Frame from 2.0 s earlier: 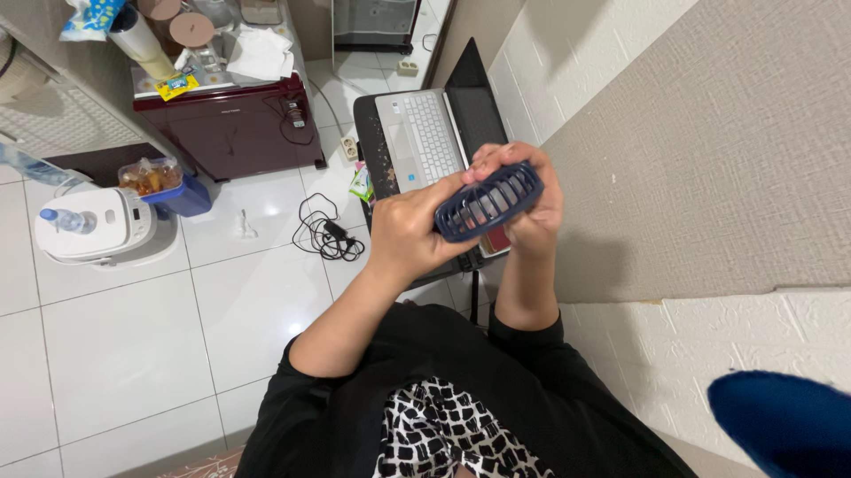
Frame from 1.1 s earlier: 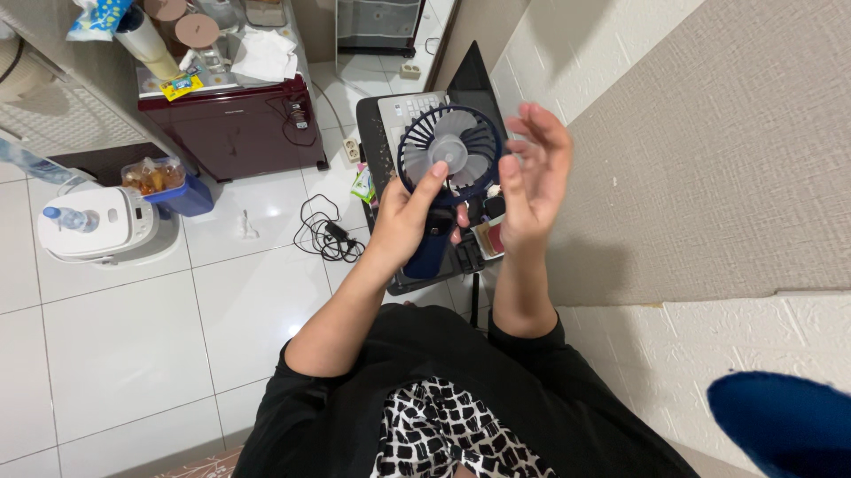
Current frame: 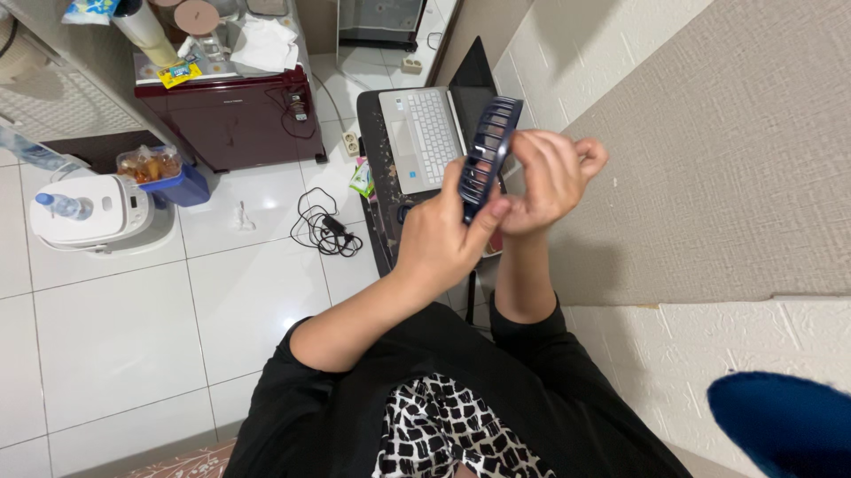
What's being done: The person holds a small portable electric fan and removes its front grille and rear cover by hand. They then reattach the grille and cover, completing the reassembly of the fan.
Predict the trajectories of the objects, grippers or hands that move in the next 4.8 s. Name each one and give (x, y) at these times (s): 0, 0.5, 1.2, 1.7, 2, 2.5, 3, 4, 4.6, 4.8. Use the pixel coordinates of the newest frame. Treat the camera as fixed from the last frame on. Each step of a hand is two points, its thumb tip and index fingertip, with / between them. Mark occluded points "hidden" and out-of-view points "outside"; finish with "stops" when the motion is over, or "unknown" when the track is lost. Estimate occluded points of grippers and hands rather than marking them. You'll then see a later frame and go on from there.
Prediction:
navy handheld fan: (484, 170) (488, 158) (499, 152) (519, 176) (520, 174) (510, 171) (457, 160) (454, 158) (417, 156) (408, 160)
left hand: (505, 201)/(481, 167) (504, 190)/(465, 147) (515, 193)/(460, 140) (531, 224)/(476, 153) (527, 223)/(476, 152) (524, 218)/(473, 154) (444, 168)/(456, 154) (443, 172)/(449, 152) (412, 150)/(432, 165) (382, 138)/(425, 164)
right hand: (501, 190)/(510, 138) (502, 132)/(502, 129) (538, 143)/(514, 112) (546, 149)/(530, 132) (531, 226)/(513, 149) (548, 140)/(516, 137) (440, 163)/(483, 111) (440, 154)/(475, 120) (483, 156)/(500, 141) (486, 175)/(484, 160)

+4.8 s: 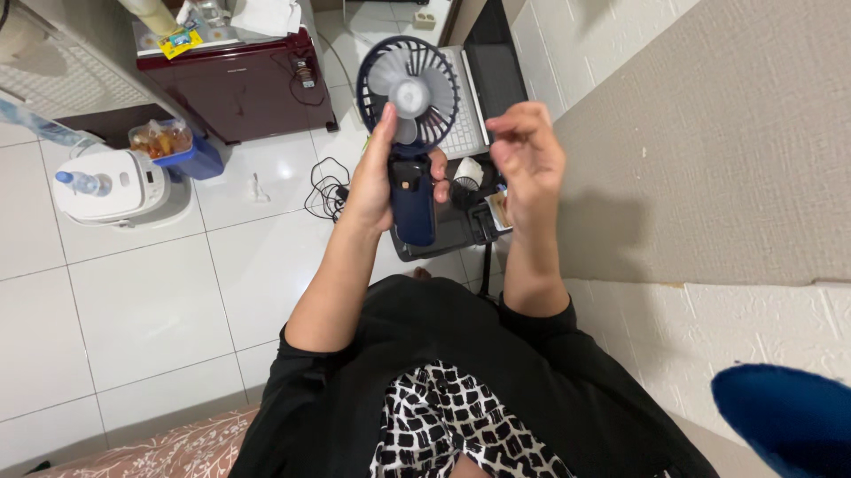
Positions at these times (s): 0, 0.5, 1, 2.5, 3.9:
navy handheld fan: (411, 130) (396, 123) (357, 79) (419, 93) (431, 82)
small navy plastic fan cover (base cap): hidden hidden (415, 181) (497, 67) (510, 70)
left hand: (382, 107)/(430, 133) (343, 99)/(417, 140) (319, 82)/(353, 66) (417, 129)/(403, 76) (440, 91)/(425, 83)
right hand: (496, 144)/(495, 127) (406, 180)/(413, 155) (406, 197)/(414, 167) (493, 78)/(523, 66) (520, 94)/(523, 51)

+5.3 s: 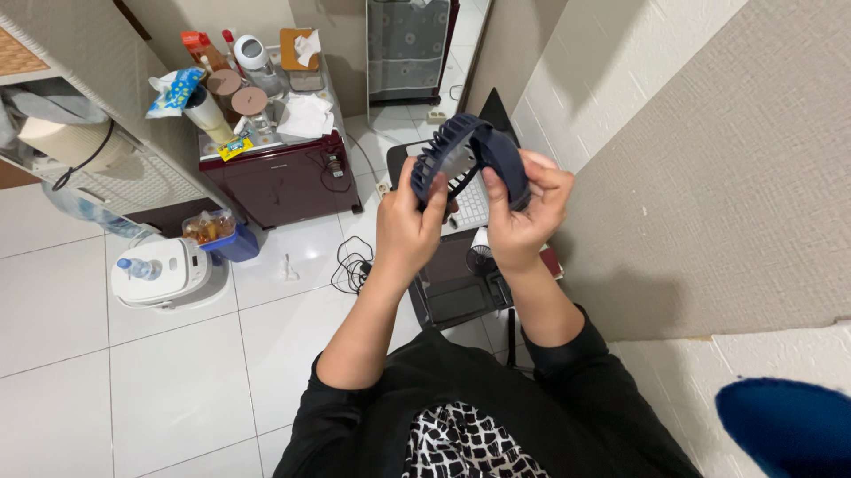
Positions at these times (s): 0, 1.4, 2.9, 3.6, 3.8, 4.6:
navy handheld fan: (441, 165) (440, 158) (442, 173) (431, 159) (406, 164) (430, 165)
small navy plastic fan cover (base cap): (504, 167) (499, 145) (495, 175) (484, 164) (515, 183) (461, 242)
left hand: (447, 177)/(441, 166) (446, 180)/(443, 157) (442, 183)/(441, 170) (423, 165)/(433, 161) (390, 157)/(412, 164) (410, 147)/(440, 173)
right hand: (490, 171)/(527, 165) (494, 145)/(520, 130) (482, 181)/(508, 161) (474, 165)/(501, 143) (519, 186)/(546, 171) (429, 237)/(415, 225)

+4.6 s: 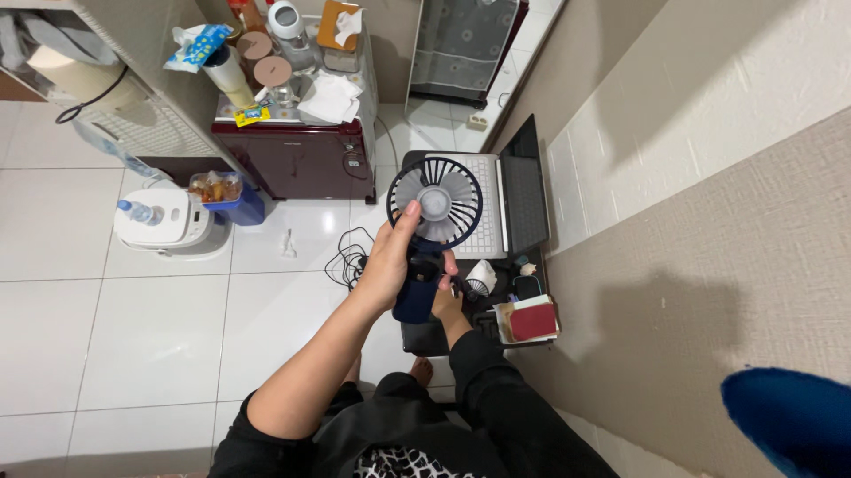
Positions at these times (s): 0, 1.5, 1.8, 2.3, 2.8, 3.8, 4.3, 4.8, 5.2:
navy handheld fan: (429, 226) (444, 276) (448, 272) (435, 237) (439, 225) (415, 231) (413, 227) (415, 227) (426, 230)
small navy plastic fan cover (base cap): (456, 285) hidden hidden hidden (411, 361) stops
left hand: (411, 203)/(440, 235) (447, 315)/(456, 270) (447, 311)/(455, 257) (377, 213)/(470, 247) (445, 262)/(466, 223) (393, 201)/(446, 218) (365, 231)/(425, 218) (344, 275)/(422, 214) (351, 311)/(426, 222)
right hand: (423, 273)/(413, 255) (430, 290)/(466, 261) (430, 289)/(470, 256) (467, 331)/(533, 262) (452, 294)/(479, 278) (439, 330)/(457, 305) (449, 332)/(454, 295) (446, 326)/(458, 285) (441, 318)/(453, 286)

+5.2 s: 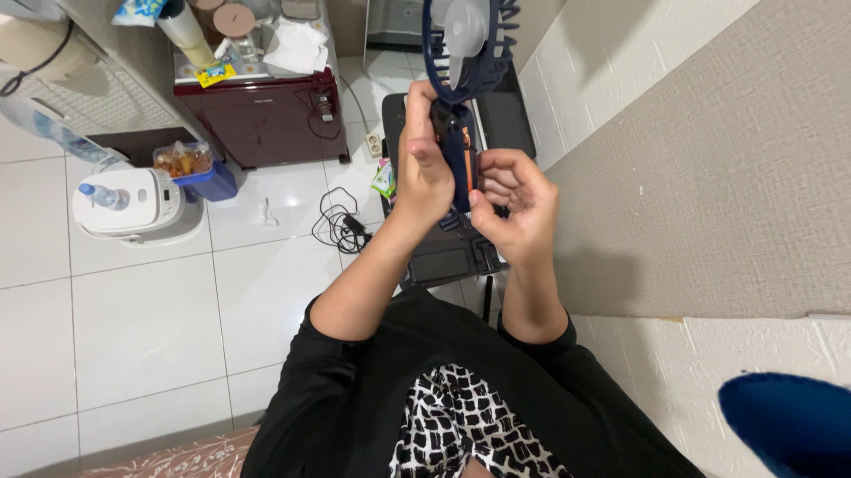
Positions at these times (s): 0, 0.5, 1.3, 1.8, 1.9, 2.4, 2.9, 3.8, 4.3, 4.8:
navy handheld fan: (456, 98) (460, 87) (473, 68) (453, 64) (454, 58) (474, 60) (484, 66) (522, 97) (544, 107) (511, 117)
left hand: (414, 155)/(452, 95) (421, 152)/(452, 98) (468, 128)/(497, 104) (467, 116)/(467, 78) (468, 117)/(466, 80) (477, 134)/(464, 86) (482, 139)/(470, 88) (496, 178)/(480, 99) (511, 179)/(502, 103) (484, 167)/(492, 127)
right hand: (473, 193)/(481, 161) (467, 167)/(472, 150) (515, 158)/(466, 155) (515, 175)/(516, 156) (495, 186)/(502, 164) (491, 174)/(502, 160) (496, 163)/(508, 152) (529, 154)/(544, 130) (551, 147)/(545, 124) (515, 159)/(535, 129)

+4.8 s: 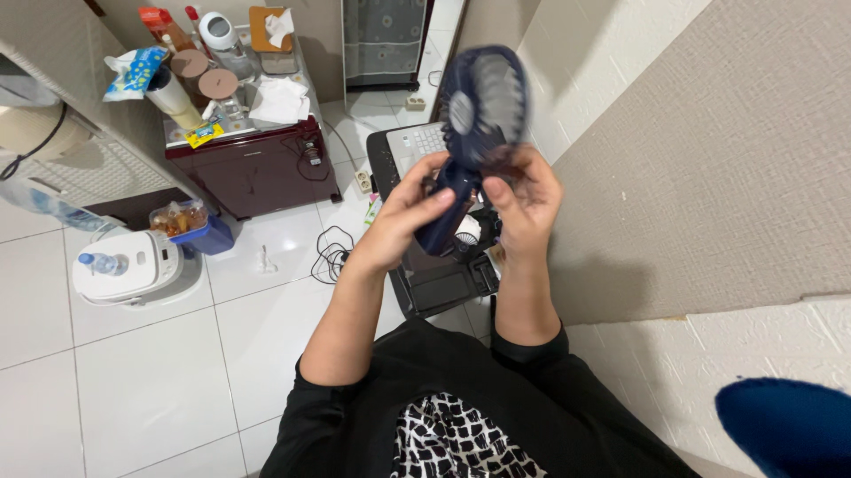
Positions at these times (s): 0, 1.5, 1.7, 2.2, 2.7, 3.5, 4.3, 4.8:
navy handheld fan: (473, 143) (445, 169) (455, 170) (475, 175) (486, 176) (453, 161) (463, 182) (431, 174)
left hand: (453, 192)/(459, 154) (429, 178)/(419, 165) (451, 195)/(433, 165) (480, 202)/(456, 172) (492, 197)/(463, 172) (447, 172)/(436, 158) (454, 179)/(453, 172) (415, 159)/(433, 159)
right hand: (483, 182)/(499, 152) (456, 192)/(473, 153) (449, 189)/(484, 152) (481, 167)/(490, 160) (506, 174)/(500, 162) (453, 171)/(479, 150) (482, 176)/(483, 154) (471, 178)/(501, 148)

